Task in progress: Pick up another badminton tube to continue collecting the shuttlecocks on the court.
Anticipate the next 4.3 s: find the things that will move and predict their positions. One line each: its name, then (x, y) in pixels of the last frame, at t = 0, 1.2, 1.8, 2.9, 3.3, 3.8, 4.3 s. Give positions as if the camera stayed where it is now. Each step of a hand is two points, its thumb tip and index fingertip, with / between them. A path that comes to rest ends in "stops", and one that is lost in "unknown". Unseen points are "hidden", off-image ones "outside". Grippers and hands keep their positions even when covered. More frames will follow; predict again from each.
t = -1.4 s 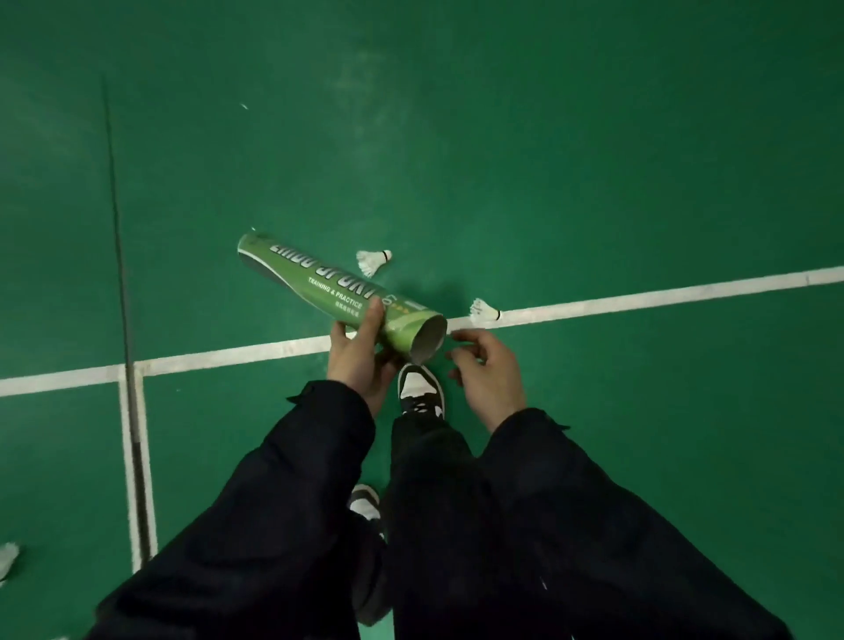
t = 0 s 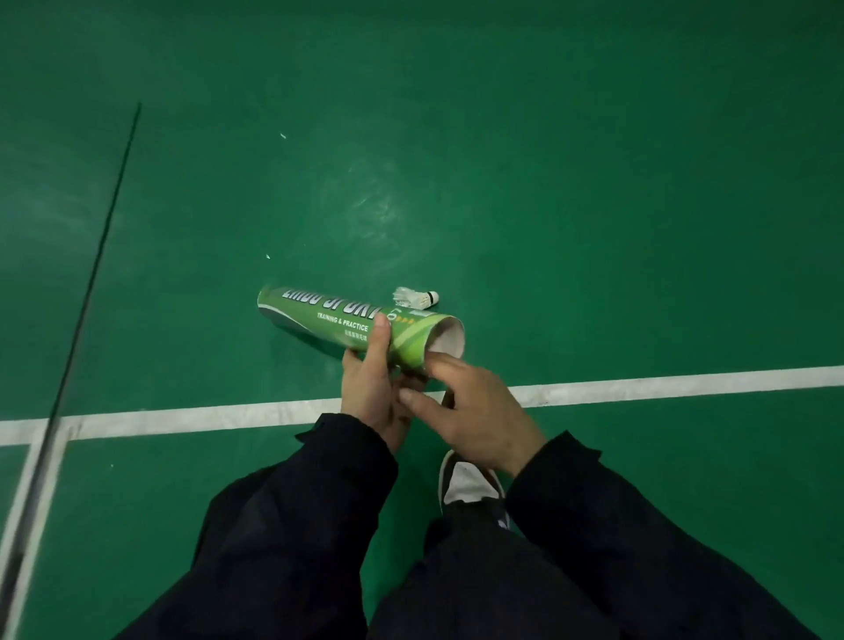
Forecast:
green and black shuttlecock tube: (359, 325) (247, 312) (273, 306) outside outside outside outside
white shuttlecock: (415, 298) (410, 295) (356, 308) hidden hidden hidden hidden
left hand: (384, 317)/(387, 332) (291, 302)/(264, 323) (295, 295)/(301, 307) outside outside outside outside
right hand: (405, 390)/(404, 367) (411, 300)/(418, 298) (349, 317)/(358, 312) outside outside outside outside

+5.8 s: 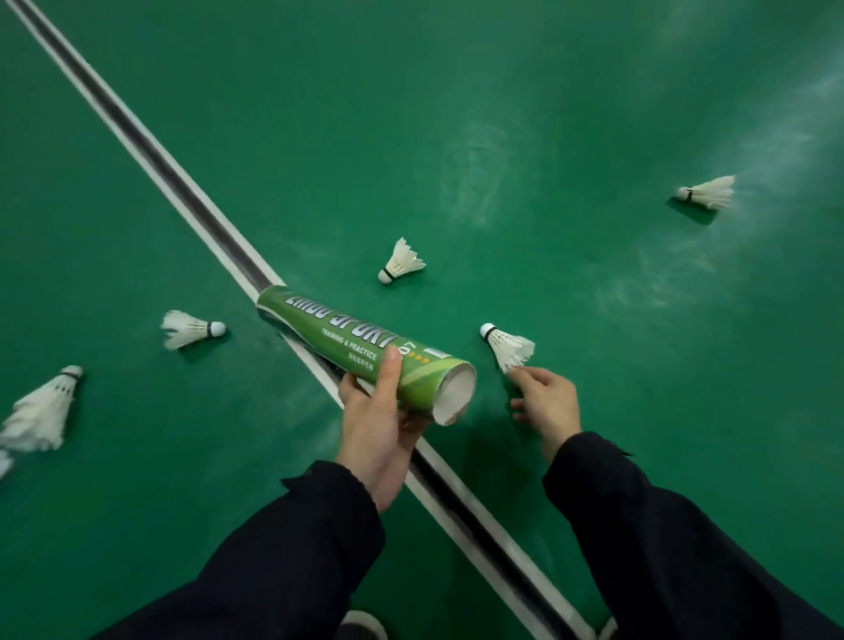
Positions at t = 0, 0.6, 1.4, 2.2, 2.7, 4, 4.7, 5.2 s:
green and black shuttlecock tube: (365, 354) (293, 357) (182, 324) (195, 292) (177, 300) (613, 210) outside outside
white shuttlecock: (506, 347) (483, 326) hidden hidden hidden hidden hidden hidden
white shuttlecock: (401, 261) (401, 261) (401, 261) (401, 261) (277, 307) hidden hidden hidden
left hand: (397, 350)/(386, 350) (322, 347)/(327, 353) (190, 318)/(221, 325) (216, 295)/(211, 296) (199, 291)/(201, 308) (678, 252)/(609, 235) outside outside
right hand: (512, 371)/(509, 377) (483, 342)/(482, 341) (215, 406)/(218, 376) (383, 269)/(415, 231) (266, 353)/(231, 332) (629, 392)/(604, 363) outside outside

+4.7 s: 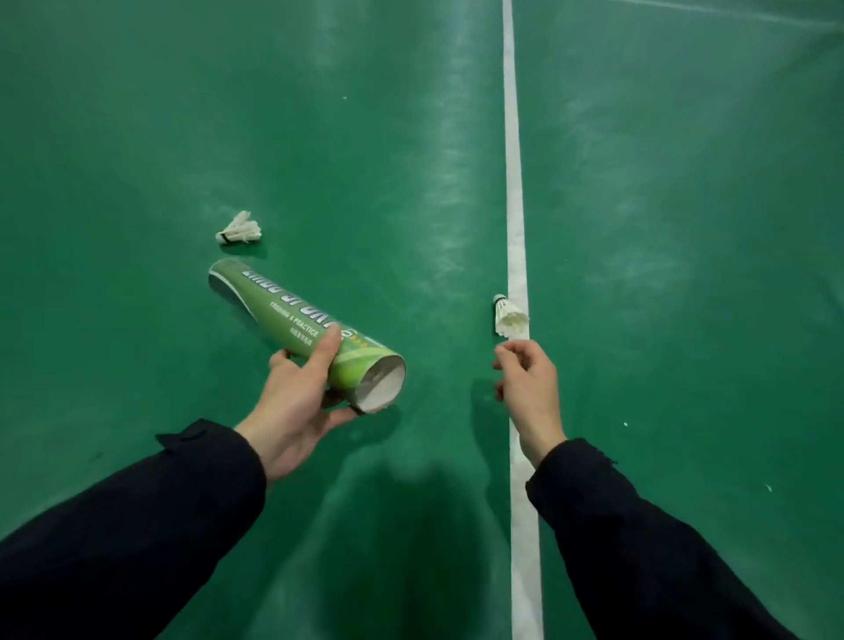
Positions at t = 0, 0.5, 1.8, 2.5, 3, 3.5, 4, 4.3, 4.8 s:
green and black shuttlecock tube: (306, 333) (232, 332) (11, 303) outside outside outside outside hidden hidden
white shuttlecock: (509, 317) (492, 308) hidden hidden hidden hidden hidden hidden hidden
white shuttlecock: (240, 230) (240, 230) (240, 230) (232, 229) (75, 284) outside hidden hidden hidden
left hand: (342, 328)/(327, 343) (262, 338)/(245, 341) (27, 295)/(59, 315) outside outside outside outside unknown
right hand: (497, 351)/(494, 355) (480, 328)/(484, 322) (55, 364)/(77, 369) (194, 249)/(210, 233) (56, 271)/(63, 239) outside outside outside unknown

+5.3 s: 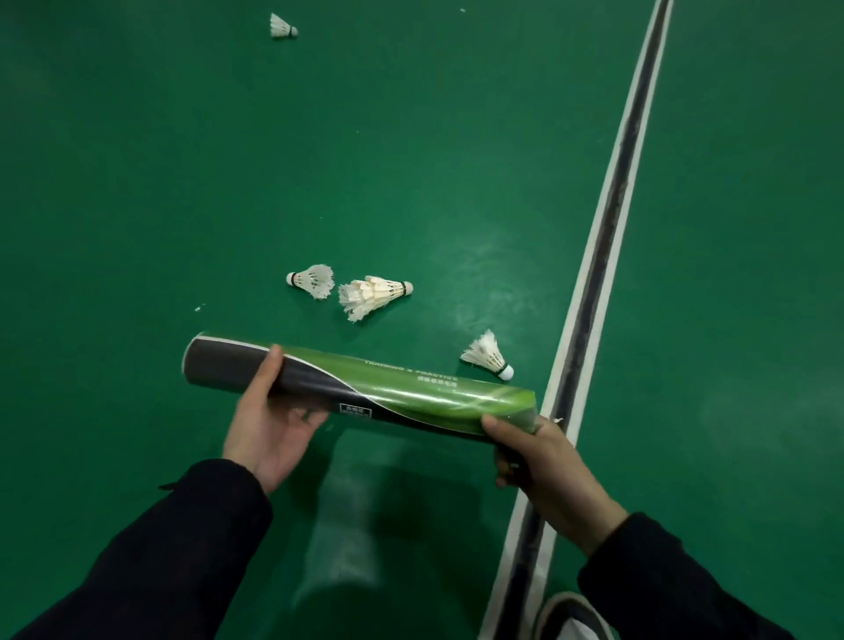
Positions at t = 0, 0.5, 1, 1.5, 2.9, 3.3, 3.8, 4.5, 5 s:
green and black shuttlecock tube: (360, 388) (295, 408) (301, 387) (254, 410) (187, 423) (163, 424) (155, 427) (194, 423) (208, 422)
white shuttlecock: (487, 355) (474, 359) (469, 364) (379, 403) hidden hidden hidden hidden hidden
stack of nested white shuttlecocks: (373, 296) (373, 296) (373, 296) (373, 296) (376, 285) (314, 327) (301, 338) (355, 334) (344, 331)
left hand: (290, 354)/(306, 362) (236, 376)/(263, 377) (239, 365)/(270, 374) (180, 388)/(222, 389) (111, 412)/(152, 409) (76, 427)/(128, 419) (79, 433)/(129, 429) (7, 465)/(23, 487) (22, 491)/(23, 506)
right hand: (479, 421)/(478, 422) (490, 372)/(465, 336) (465, 387)/(469, 392) (321, 464)/(310, 464) (380, 275)/(376, 281) (299, 337)/(291, 319) (289, 356)/(268, 367) (310, 355)/(312, 349) (320, 357)/(322, 363)

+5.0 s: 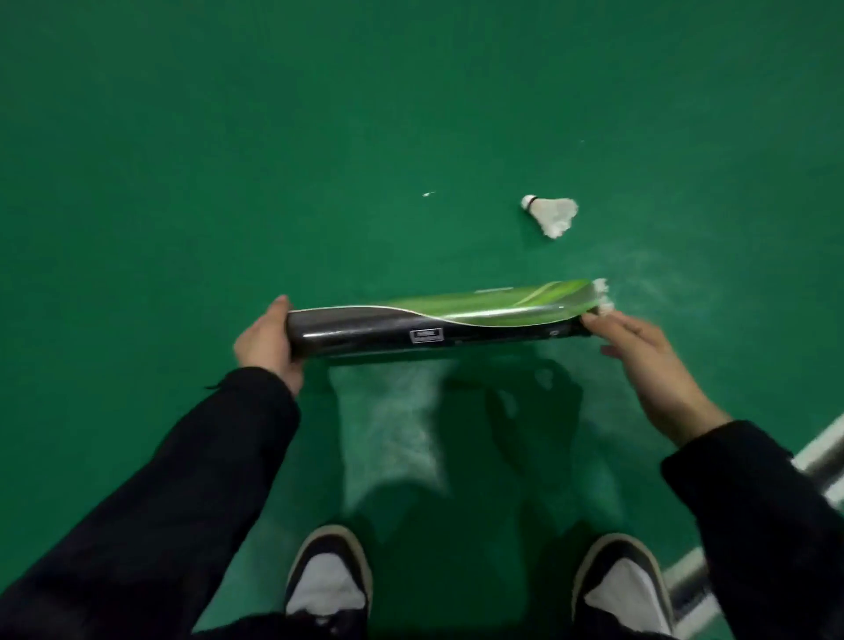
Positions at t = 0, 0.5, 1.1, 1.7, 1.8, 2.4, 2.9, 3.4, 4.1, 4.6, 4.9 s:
green and black shuttlecock tube: (440, 321) (453, 322) (443, 346) (379, 282) (363, 273) (362, 273) (378, 262) (410, 242) hidden hidden hidden
white shuttlecock: (550, 214) (550, 214) (550, 214) (550, 214) (550, 214) (556, 245) (563, 249) hidden hidden hidden hidden
left hand: (290, 300)/(287, 311) (306, 293)/(304, 304) (296, 303)/(302, 313) (369, 264)/(380, 270) (355, 257)/(366, 264) (327, 251)/(346, 260) (339, 237)/(361, 240) (406, 231)/(407, 247) unknown
right hand: (579, 317)/(567, 319) (578, 319)/(578, 318) (577, 354)/(546, 353) (559, 260)/(533, 285) (583, 236)/(564, 248) (565, 264)/(599, 223) (521, 290)/(504, 288) (561, 275)/(545, 265) unknown

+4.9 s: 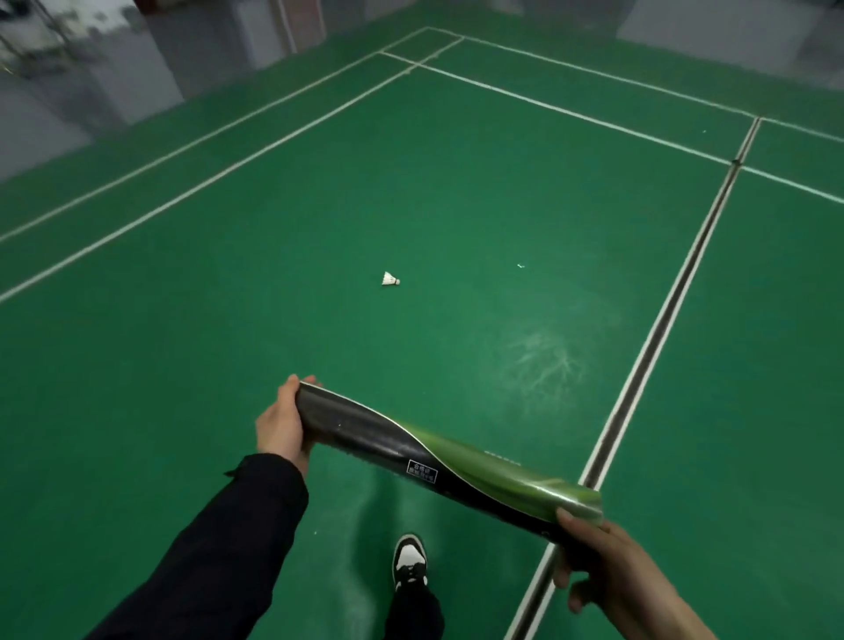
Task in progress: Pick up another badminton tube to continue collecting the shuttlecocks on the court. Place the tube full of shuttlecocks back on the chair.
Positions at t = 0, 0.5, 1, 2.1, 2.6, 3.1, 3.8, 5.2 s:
green and black shuttlecock tube: (446, 465) (409, 258) (355, 188) (343, 272) (331, 255) (306, 172) (270, 125) (489, 218)
white shuttlecock: (389, 278) (389, 278) (389, 278) (384, 279) (392, 239) (363, 143) (294, 100) hidden
left hand: (301, 378)/(319, 383) (296, 248)/(311, 268) (355, 183)/(357, 194) (339, 266)/(346, 273) (330, 246)/(334, 258) (298, 155)/(306, 181) (257, 128)/(265, 159) (623, 241)/(609, 241)
right hand: (551, 534)/(531, 514) (484, 226)/(481, 254) (412, 186)/(409, 185) (393, 282)/(383, 273) (390, 232)/(388, 229) (363, 131)/(358, 127) (302, 92)/(292, 87) (406, 183)/(413, 212)

